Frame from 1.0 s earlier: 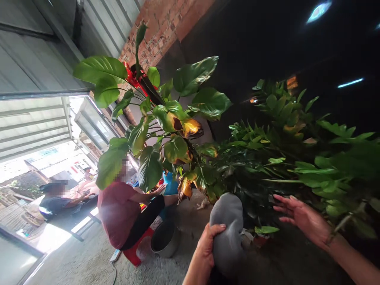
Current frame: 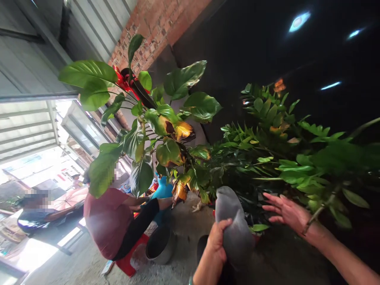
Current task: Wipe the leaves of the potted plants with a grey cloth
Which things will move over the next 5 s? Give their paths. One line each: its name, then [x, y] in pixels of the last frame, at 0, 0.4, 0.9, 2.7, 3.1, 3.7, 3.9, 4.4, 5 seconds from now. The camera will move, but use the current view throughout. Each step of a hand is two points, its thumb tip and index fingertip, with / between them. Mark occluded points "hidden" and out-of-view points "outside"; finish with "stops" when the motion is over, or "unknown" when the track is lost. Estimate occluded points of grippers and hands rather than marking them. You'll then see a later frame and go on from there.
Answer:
grey cloth: [234, 224] [231, 182] [227, 183] [248, 233] [216, 214] [231, 241] [214, 222] [228, 228] [232, 208]
left hand: [229, 217]/[228, 219] [233, 188]/[230, 186] [231, 192]/[231, 188] [245, 235]/[245, 225] [211, 200]/[212, 201] [224, 232]/[224, 229] [211, 223]/[207, 220] [222, 232]/[217, 224] [230, 224]/[222, 207]

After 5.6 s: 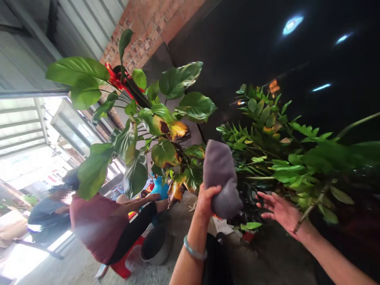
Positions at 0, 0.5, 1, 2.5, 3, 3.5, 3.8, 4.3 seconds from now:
grey cloth: [221, 180] [234, 196] [237, 193] [254, 237] [239, 252] [221, 227] [195, 183] [203, 194]
left hand: [222, 188]/[221, 182] [229, 206]/[230, 195] [233, 203]/[233, 194] [243, 239]/[242, 230] [222, 228]/[224, 231] [215, 208]/[215, 214] [197, 184]/[194, 186] [203, 193]/[198, 196]

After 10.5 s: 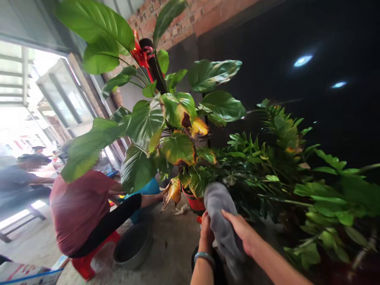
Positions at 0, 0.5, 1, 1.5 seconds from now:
grey cloth: [224, 226] [231, 217] [237, 208] [256, 206]

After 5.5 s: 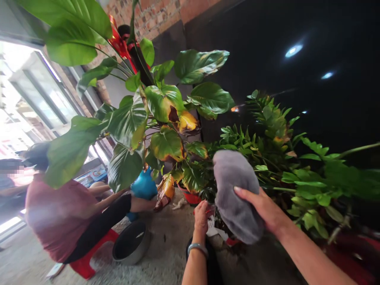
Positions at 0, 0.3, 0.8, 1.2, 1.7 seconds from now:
grey cloth: [237, 195] [252, 248] [249, 252] [247, 214] [252, 207]
right hand: [232, 191]/[231, 190] [241, 217]/[236, 218] [241, 222]/[235, 223] [239, 209]/[241, 208] [244, 200]/[238, 200]

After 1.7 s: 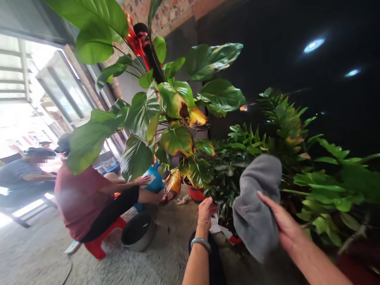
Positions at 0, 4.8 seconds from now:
grey cloth: [258, 206] [254, 245]
right hand: [250, 199]/[243, 198] [248, 217]/[240, 220]

